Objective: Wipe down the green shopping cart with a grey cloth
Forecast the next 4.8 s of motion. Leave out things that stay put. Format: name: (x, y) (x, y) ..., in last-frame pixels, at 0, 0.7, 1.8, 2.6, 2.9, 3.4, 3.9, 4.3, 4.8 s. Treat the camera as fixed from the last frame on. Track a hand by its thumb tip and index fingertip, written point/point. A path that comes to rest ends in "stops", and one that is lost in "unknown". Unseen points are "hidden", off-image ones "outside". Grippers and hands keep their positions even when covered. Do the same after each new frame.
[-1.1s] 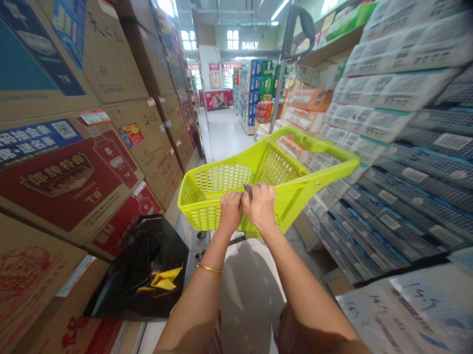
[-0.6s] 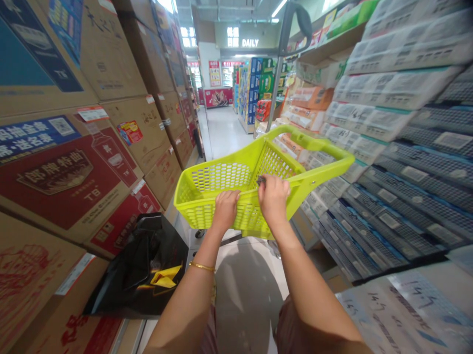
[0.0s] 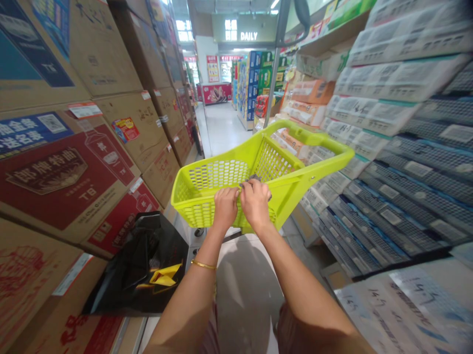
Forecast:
green shopping cart: (257, 172) (257, 172) (252, 176) (245, 180) (244, 180) (246, 179) (249, 178) stops
grey cloth: (253, 180) (252, 180) (251, 172) (250, 185) (255, 184) (239, 187) (246, 186) (253, 183) (241, 188)
right hand: (243, 191)/(242, 184) (242, 189)/(241, 184) (244, 187)/(243, 178) (259, 192)/(247, 181) (254, 194)/(252, 183) (243, 197)/(238, 186) (246, 193)/(245, 184) (255, 191)/(253, 181) (241, 194)/(239, 185)

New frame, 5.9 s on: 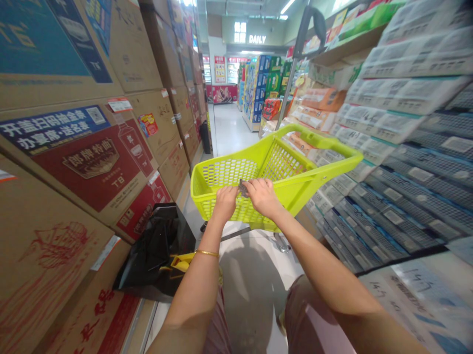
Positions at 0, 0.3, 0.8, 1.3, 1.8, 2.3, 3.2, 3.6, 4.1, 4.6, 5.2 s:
grey cloth: (244, 188) (266, 182) (244, 187) (256, 185) (244, 187) (260, 184) (260, 186) (235, 190) (255, 187) (233, 189) (243, 188)
left hand: (237, 192)/(239, 192) (238, 192)/(241, 190) (238, 191)/(240, 192) (240, 192)/(243, 190) (234, 191)/(234, 186) (227, 192)/(228, 195) (230, 193)/(231, 195) (230, 193)/(232, 196) (229, 192)/(231, 195) (228, 191)/(230, 195) (211, 194)/(215, 197)
right hand: (248, 193)/(243, 184) (271, 186)/(266, 178) (246, 191)/(242, 184) (258, 189)/(255, 181) (245, 189)/(242, 182) (261, 189)/(259, 180) (262, 190)/(259, 182) (235, 194)/(233, 186) (257, 191)/(254, 182) (233, 192)/(231, 186) (243, 193)/(240, 184)

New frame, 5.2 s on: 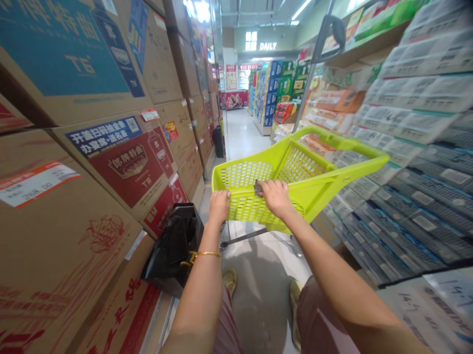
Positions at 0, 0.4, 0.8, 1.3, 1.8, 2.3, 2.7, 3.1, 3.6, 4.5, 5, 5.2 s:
grey cloth: (259, 189) (231, 193) (253, 189) (231, 191) (243, 191) (236, 192) (229, 193) (236, 192) (244, 191) (243, 192) (262, 188) (257, 189)
left hand: (228, 194)/(231, 198) (227, 195)/(230, 199) (226, 195)/(229, 199) (227, 194)/(230, 199) (228, 195)/(231, 199) (221, 195)/(226, 198) (222, 197)/(227, 201) (220, 196)/(225, 201) (240, 194)/(243, 197) stops
right hand: (258, 193)/(256, 185) (235, 195)/(232, 190) (254, 194)/(251, 186) (233, 196)/(230, 189) (246, 194)/(243, 187) (240, 196)/(237, 188) (232, 197)/(229, 191) (239, 196)/(235, 190) (247, 194)/(244, 188) (248, 194)/(245, 188) (263, 193)/(260, 186) (257, 193)/(255, 186)

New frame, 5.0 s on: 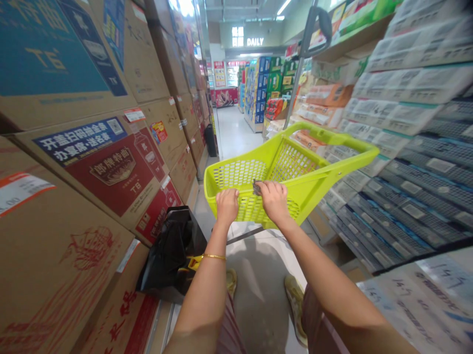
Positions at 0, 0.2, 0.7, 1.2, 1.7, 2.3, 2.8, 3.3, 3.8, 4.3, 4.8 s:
grey cloth: (257, 187) (253, 188) (247, 188) (262, 183) (259, 185) (253, 186) (277, 181) (253, 187) (269, 182) stops
left hand: (236, 193)/(237, 197) (237, 193)/(238, 197) (235, 193)/(236, 196) (247, 190)/(249, 189) (249, 190)/(251, 192) (250, 189)/(251, 193) (250, 189)/(252, 191) (250, 189)/(251, 192) (251, 187)/(252, 190) (263, 186)/(264, 190) (263, 185)/(263, 191)
right hand: (259, 192)/(255, 184) (253, 192)/(251, 185) (250, 193)/(247, 186) (263, 187)/(261, 181) (264, 189)/(259, 182) (254, 190)/(251, 182) (280, 185)/(276, 177) (255, 191)/(251, 183) (270, 186)/(269, 180) (266, 189)/(263, 182) (272, 187)/(268, 180)

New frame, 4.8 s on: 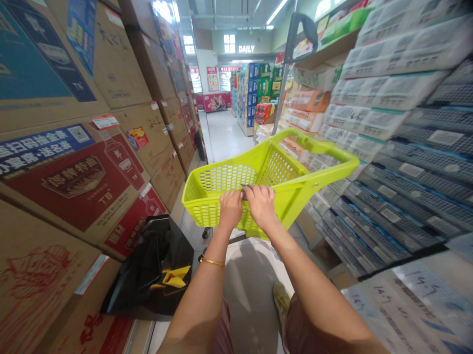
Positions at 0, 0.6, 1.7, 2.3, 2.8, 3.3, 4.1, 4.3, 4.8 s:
grey cloth: (245, 191) (266, 188) (257, 189) (282, 182) (256, 188) (278, 181) (276, 179) (265, 182) (291, 175)
left hand: (241, 194)/(242, 199) (241, 195)/(242, 199) (252, 194)/(254, 195) (254, 192)/(255, 193) (252, 191)/(254, 196) (254, 191)/(255, 193) (246, 188)/(248, 192) (257, 187)/(260, 185) (263, 186)/(265, 186)
right hand: (249, 196)/(246, 189) (270, 192)/(265, 183) (260, 194)/(256, 186) (288, 186)/(282, 175) (257, 194)/(253, 186) (283, 187)/(277, 177) (281, 186)/(275, 176) (267, 190)/(263, 180) (293, 184)/(289, 173)

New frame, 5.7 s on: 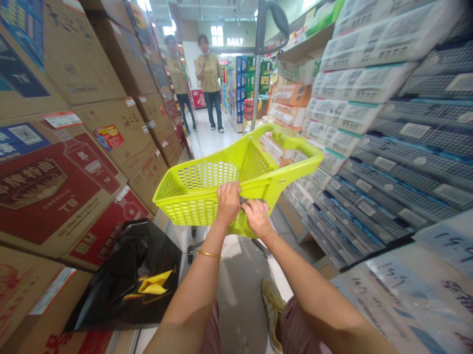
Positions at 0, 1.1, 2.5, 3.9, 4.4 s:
green shopping cart: (239, 178) (237, 178) (233, 179) (219, 181) (214, 181)
grey cloth: (243, 204) (253, 181) (253, 185) (242, 189) (232, 201)
left hand: (238, 189)/(240, 185) (238, 188)/(239, 185) (245, 182)/(247, 180) (225, 185)/(227, 180) (222, 192)/(219, 175)
right hand: (246, 210)/(241, 206) (256, 189)/(250, 185) (257, 194)/(251, 189) (247, 196)/(240, 191) (238, 209)/(231, 205)

